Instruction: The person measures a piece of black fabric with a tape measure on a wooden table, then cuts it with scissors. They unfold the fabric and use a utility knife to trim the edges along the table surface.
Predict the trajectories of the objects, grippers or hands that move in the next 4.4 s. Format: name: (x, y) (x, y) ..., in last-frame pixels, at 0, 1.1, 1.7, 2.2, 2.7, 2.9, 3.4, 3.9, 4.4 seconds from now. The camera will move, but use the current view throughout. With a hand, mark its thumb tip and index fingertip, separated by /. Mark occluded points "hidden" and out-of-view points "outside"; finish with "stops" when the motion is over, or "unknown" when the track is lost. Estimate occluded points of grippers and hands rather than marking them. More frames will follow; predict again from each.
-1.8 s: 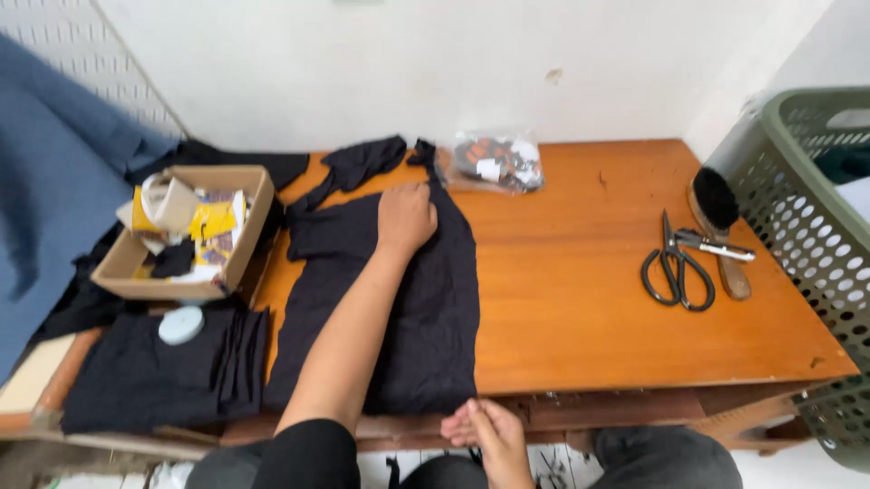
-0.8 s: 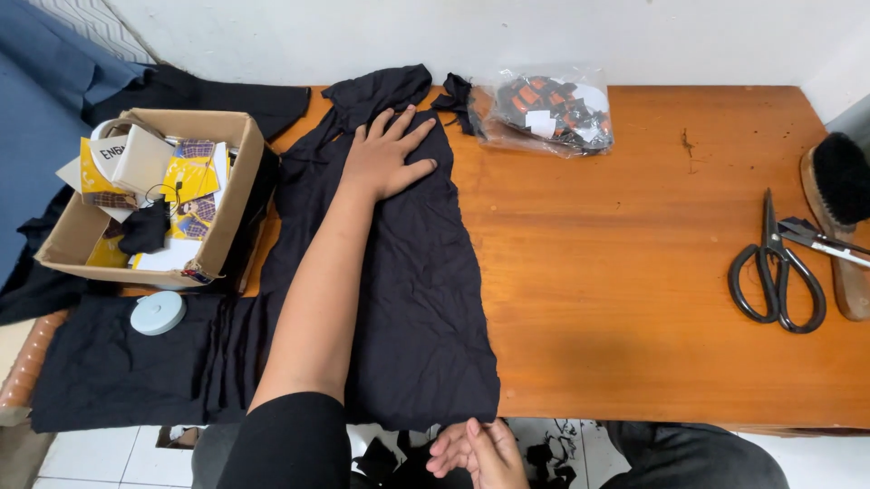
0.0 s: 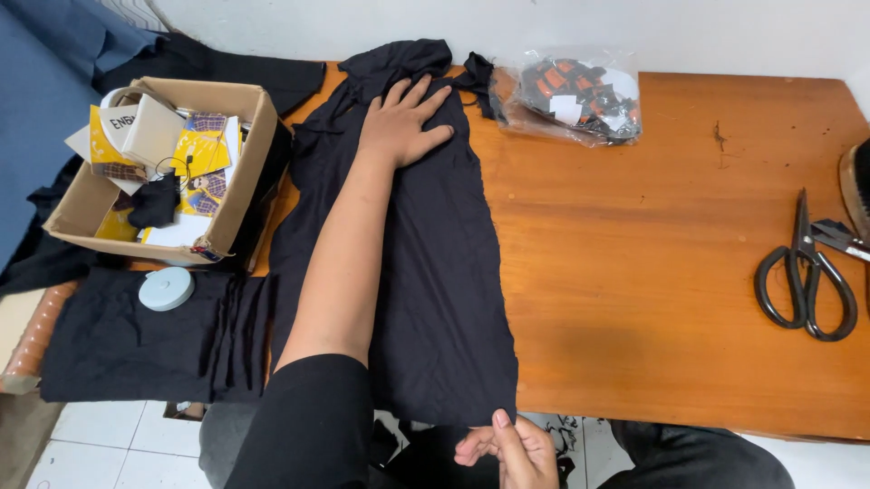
white-handled thread snips: (846, 242) (846, 242) (846, 242) (846, 242) (846, 242) (846, 242) (846, 242) (846, 242) outside
wooden brush with black bristles: (861, 197) (861, 197) (861, 197) (861, 197) (861, 197) (861, 197) (861, 197) (861, 197) outside
left hand: (452, 127)/(448, 87) (470, 134)/(447, 85) (493, 133)/(456, 80) (500, 139)/(458, 78) (491, 127)/(449, 59) (492, 125)/(448, 59) (501, 122)/(456, 60) (485, 115)/(466, 97) (458, 398)/(496, 363)
right hand: (499, 412)/(467, 442) (508, 421)/(506, 419) (509, 417)/(490, 438) (509, 414)/(483, 440) (507, 419)/(484, 434) (511, 442)/(500, 442) (514, 407)/(500, 383) (849, 310)/outside (867, 312)/outside

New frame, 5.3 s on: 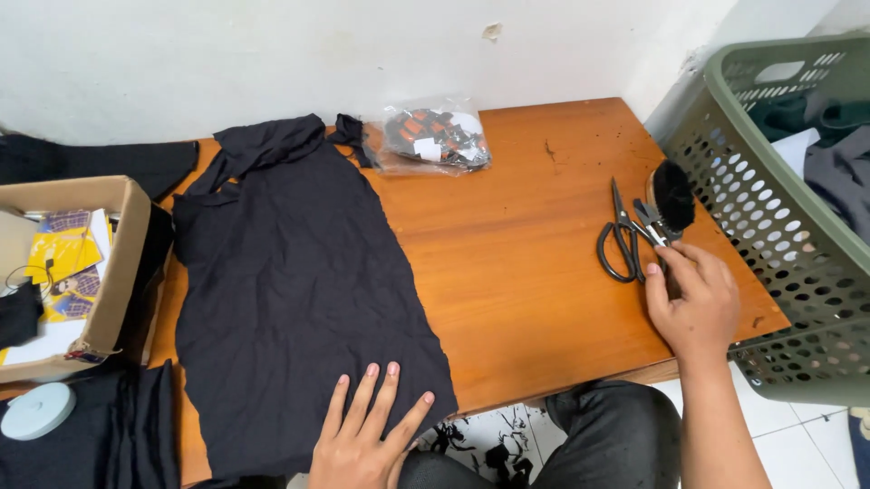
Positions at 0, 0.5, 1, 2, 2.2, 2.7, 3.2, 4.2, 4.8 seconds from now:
white-handled thread snips: (654, 232) (667, 256) (668, 258) (709, 256) (723, 291) (498, 460) (494, 470) (488, 469) (487, 470)
left hand: (413, 425)/(431, 393) (427, 458)/(433, 417) (423, 411)/(449, 436) (440, 426)/(451, 425) (447, 420)/(455, 425) (457, 422)/(461, 424) (463, 432)/(467, 433) (464, 436)/(470, 440) (466, 438)/(468, 454)
right hand: (660, 264)/(662, 252) (677, 269)/(687, 260) (699, 271)/(696, 254) (716, 268)/(714, 270) (717, 299)/(696, 297) (499, 443)/(489, 481) (494, 451)/outside (493, 457)/outside (491, 457)/outside

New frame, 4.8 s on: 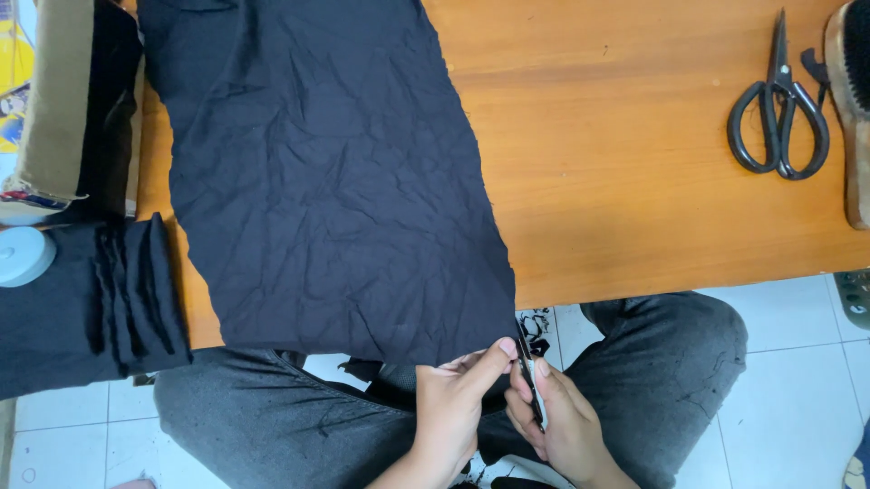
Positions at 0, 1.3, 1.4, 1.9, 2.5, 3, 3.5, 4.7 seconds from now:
left hand: (513, 340)/(513, 358) (509, 344)/(509, 375) (508, 346)/(506, 368) (509, 347)/(510, 376) (511, 352)/(511, 382) (512, 357)/(514, 383) (511, 360)/(512, 382) (514, 367)/(515, 391)
right hand: (535, 358)/(519, 403) (534, 364)/(516, 408) (535, 365)/(516, 409) (533, 368)/(514, 410) (531, 367)/(514, 409) (531, 368)/(513, 411) (531, 364)/(512, 415) (530, 367)/(515, 421)

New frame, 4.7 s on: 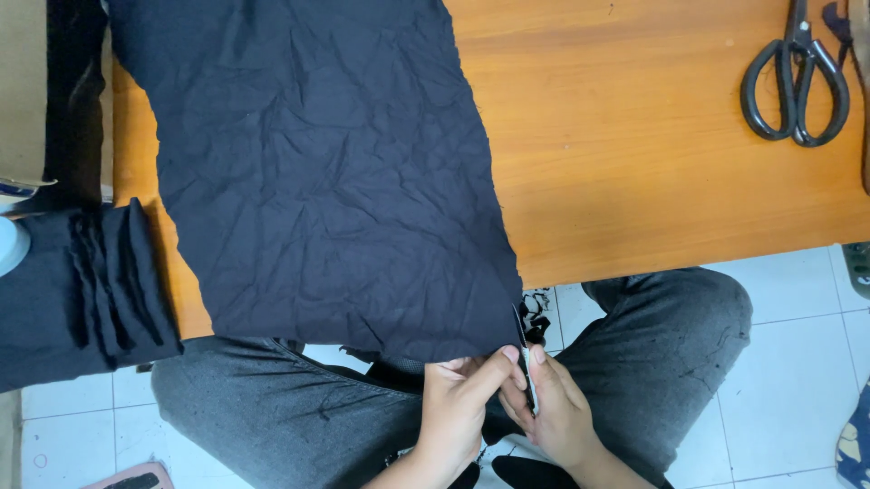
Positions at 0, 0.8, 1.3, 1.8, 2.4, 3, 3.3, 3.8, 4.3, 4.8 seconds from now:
left hand: (515, 349)/(516, 374) (520, 354)/(518, 369) (498, 339)/(508, 363) (508, 340)/(517, 377) (508, 343)/(518, 370) (506, 343)/(517, 377) (513, 350)/(519, 376) (516, 355)/(523, 379) stops

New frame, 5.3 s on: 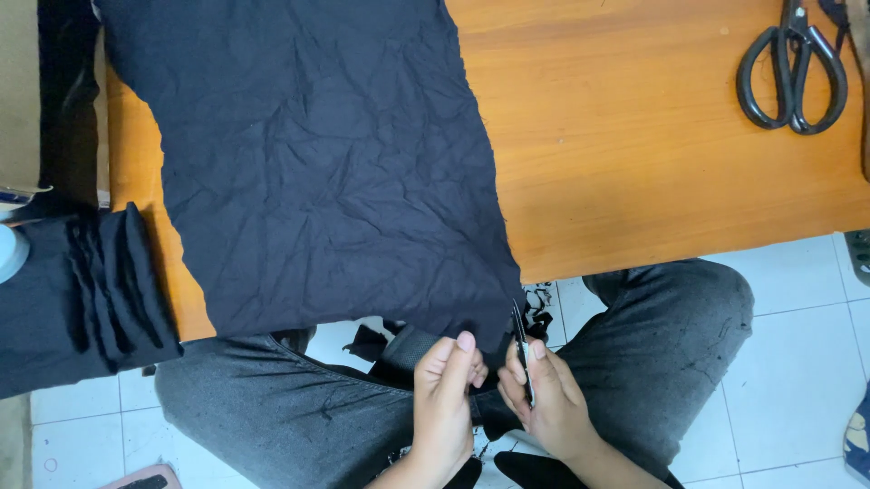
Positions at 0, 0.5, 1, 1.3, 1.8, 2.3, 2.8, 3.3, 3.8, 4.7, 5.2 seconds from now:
black fabric piece: (332, 140) (331, 142) (331, 149) (330, 151) (329, 155) (331, 155) (337, 156) (337, 156) (339, 160) stops
left hand: (468, 338)/(466, 379) (501, 355)/(510, 376) (506, 362)/(508, 386) (505, 362)/(501, 396) (504, 363)/(502, 394) (507, 365)/(509, 394) (507, 364)/(508, 397) (508, 365)/(514, 393) (510, 371)/(514, 397) (513, 375)/(519, 401) (514, 377)/(518, 404)
right hand: (534, 341)/(517, 386) (530, 344)/(514, 391) (529, 342)/(518, 395) (527, 339)/(518, 391) (525, 337)/(516, 389) (529, 339)/(518, 394) (528, 343)/(514, 397) (531, 346)/(498, 378) (531, 344)/(504, 380) (532, 339)/(511, 385) (534, 338)/(507, 372)

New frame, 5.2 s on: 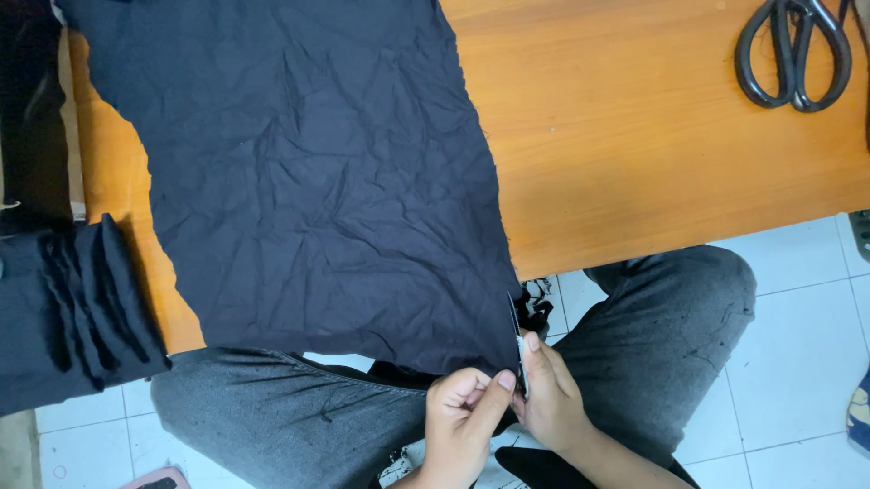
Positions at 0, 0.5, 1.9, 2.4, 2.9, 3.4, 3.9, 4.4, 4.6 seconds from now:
black fabric piece: (324, 162) (326, 167) (331, 169) (331, 169) (333, 171) (336, 172) stops
left hand: (511, 376)/(516, 403) (512, 380)/(507, 412) (513, 387)/(514, 414) (510, 390)/(517, 412) (512, 396)/(514, 421) (512, 399)/(514, 423) (510, 402)/(515, 424) stops
right hand: (531, 334)/(505, 369) (529, 332)/(505, 373) (526, 330)/(500, 370) (524, 330)/(510, 379) (524, 332)/(523, 379) (528, 332)/(512, 374) (526, 331)/(526, 377) stops

